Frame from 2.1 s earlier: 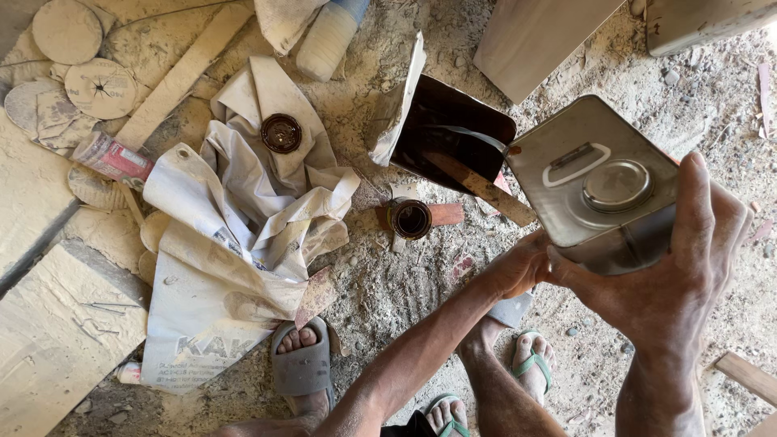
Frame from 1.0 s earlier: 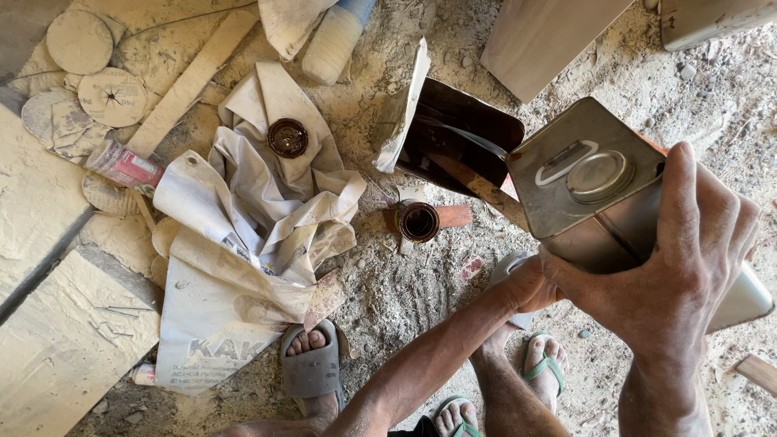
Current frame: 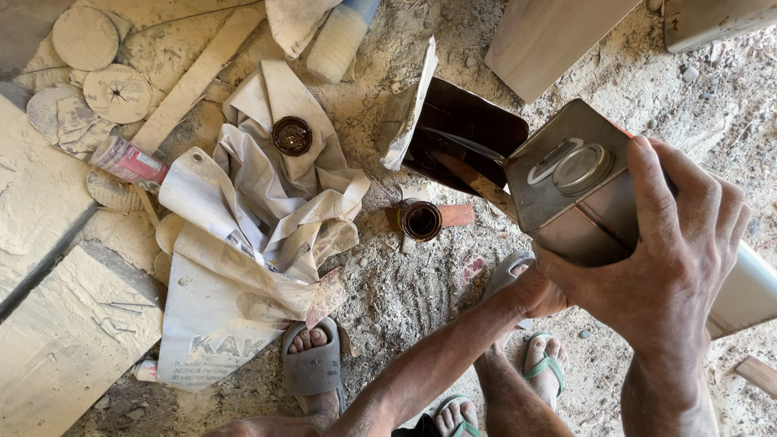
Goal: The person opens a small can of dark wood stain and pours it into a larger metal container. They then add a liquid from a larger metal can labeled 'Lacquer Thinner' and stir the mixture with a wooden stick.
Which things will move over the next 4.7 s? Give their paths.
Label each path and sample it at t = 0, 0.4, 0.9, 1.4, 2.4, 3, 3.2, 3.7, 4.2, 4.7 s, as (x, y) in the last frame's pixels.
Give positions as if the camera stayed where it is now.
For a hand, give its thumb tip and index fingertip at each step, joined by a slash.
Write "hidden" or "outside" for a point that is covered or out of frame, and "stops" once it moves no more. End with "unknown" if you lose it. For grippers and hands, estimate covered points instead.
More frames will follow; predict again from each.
left hand: (572, 248)/(605, 266) (570, 247)/(610, 266) (571, 245)/(614, 272) (570, 246)/(619, 276) stops
right hand: (542, 238)/(638, 146) (541, 229)/(625, 131) (544, 224)/(623, 126) (541, 223)/(618, 125) (535, 224)/(609, 120) (536, 224)/(610, 121) (535, 223)/(607, 119) (532, 223)/(607, 119) (532, 223)/(610, 118) (527, 224)/(603, 119)

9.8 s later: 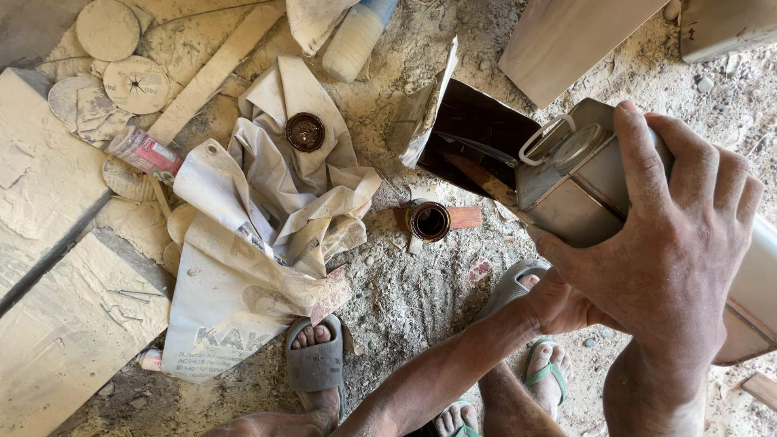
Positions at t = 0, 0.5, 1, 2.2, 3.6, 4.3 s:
plain silver metal can with capped spout: (626, 210) (626, 208) (626, 207) (626, 204) (604, 184) (560, 199)
left hand: (593, 251)/(634, 279) (595, 249)/(638, 279) (593, 249)/(635, 280) (580, 248)/(627, 265) (529, 228)/(531, 231) (551, 242)/(548, 247)
right hand: (539, 217)/(624, 115) (536, 217)/(623, 112) (535, 218)/(621, 111) (575, 223)/(690, 139) (629, 215)/(694, 221) outside

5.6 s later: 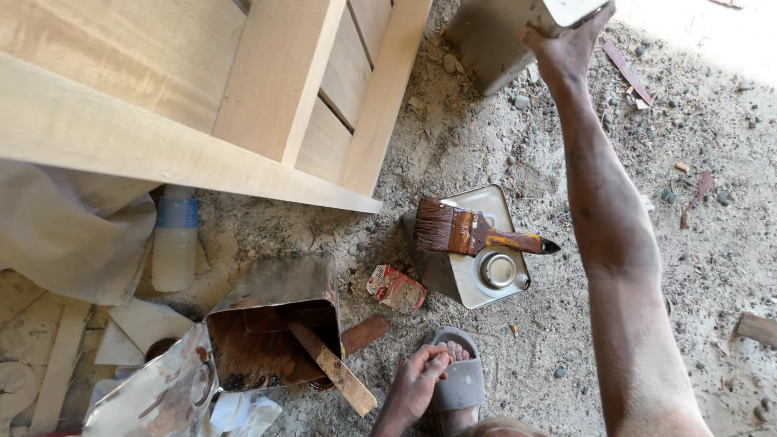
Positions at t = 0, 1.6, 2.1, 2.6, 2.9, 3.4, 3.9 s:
red-labeled lacquer thinner can: (516, 34) hidden outside outside outside outside outside
wooden stirring stick: (333, 368) (333, 368) (333, 368) (333, 368) (333, 368) (314, 368) (317, 358)
left hand: (444, 356)/(448, 356) outside outside/(371, 415) (342, 406)/(374, 402) (348, 403)/(371, 409) (337, 424)/(368, 419) (346, 413)/(375, 408)

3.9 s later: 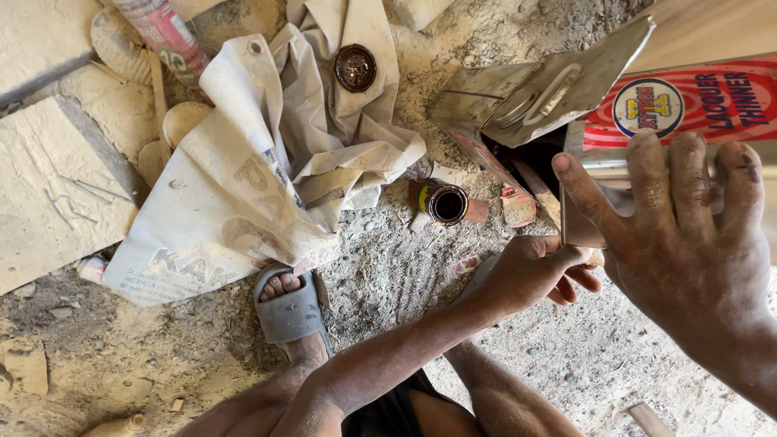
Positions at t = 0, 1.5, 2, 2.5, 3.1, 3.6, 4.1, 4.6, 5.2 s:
red-labeled lacquer thinner can: (680, 148) (759, 215) (747, 217) (735, 219) (656, 174) (645, 170) (655, 167) (660, 168) (646, 164)
wooden stirring stick: (541, 198) (560, 208) (545, 199) (545, 197) (536, 187) stops
left hand: (585, 253)/(591, 269) (580, 250)/(589, 272) (568, 235)/(580, 255) (568, 235)/(579, 253) (564, 212)/(576, 245) (563, 215)/(577, 238) (567, 219)/(575, 243) (566, 223)/(571, 244) (564, 225)/(569, 246)
right hand: (626, 215)/(575, 161) (703, 293)/outside unknown

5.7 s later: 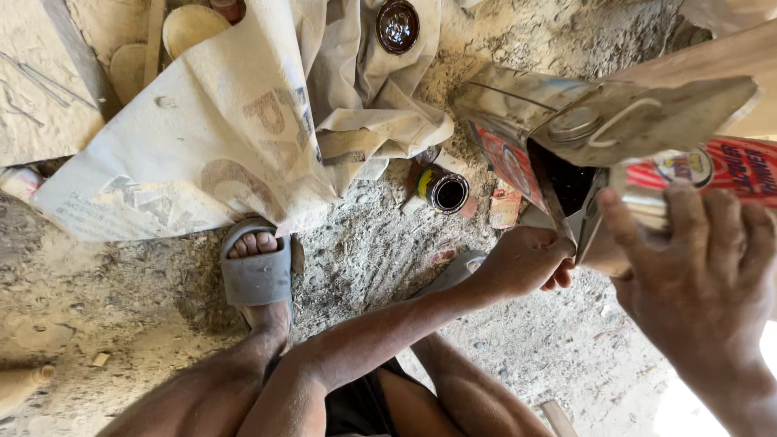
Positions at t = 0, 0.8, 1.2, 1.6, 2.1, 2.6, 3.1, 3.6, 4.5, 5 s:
red-labeled lacquer thinner can: (694, 216) (710, 216) (751, 231) (743, 232) (771, 255) outside (738, 216) (760, 219) stops
wooden stirring stick: (552, 204) (548, 205) (543, 208) (544, 213) (542, 216) (563, 233) (613, 240) (613, 240) (689, 239) (697, 222)
cut-open metal mixing container with lid flap: (544, 140) (544, 140) (544, 140) (544, 140) (544, 140) (544, 140) (568, 181) (589, 182) (576, 172) (576, 161)
left hand: (570, 250)/(567, 273) (566, 248)/(562, 269) (556, 243)/(555, 266) (552, 240)/(553, 261) (543, 239)/(546, 260) (544, 240)/(534, 267) (611, 215)/(571, 176) (656, 186)/(647, 163) (622, 162)/(608, 147) (616, 155)/(596, 146)
right hand: (631, 252)/(613, 200) (634, 247)/(649, 209) (669, 272)/outside (660, 280)/(708, 257) (688, 293)/outside outside (705, 248)/(725, 243) (573, 299)/(604, 251) (684, 225)/(661, 228) (688, 226)/(674, 226)

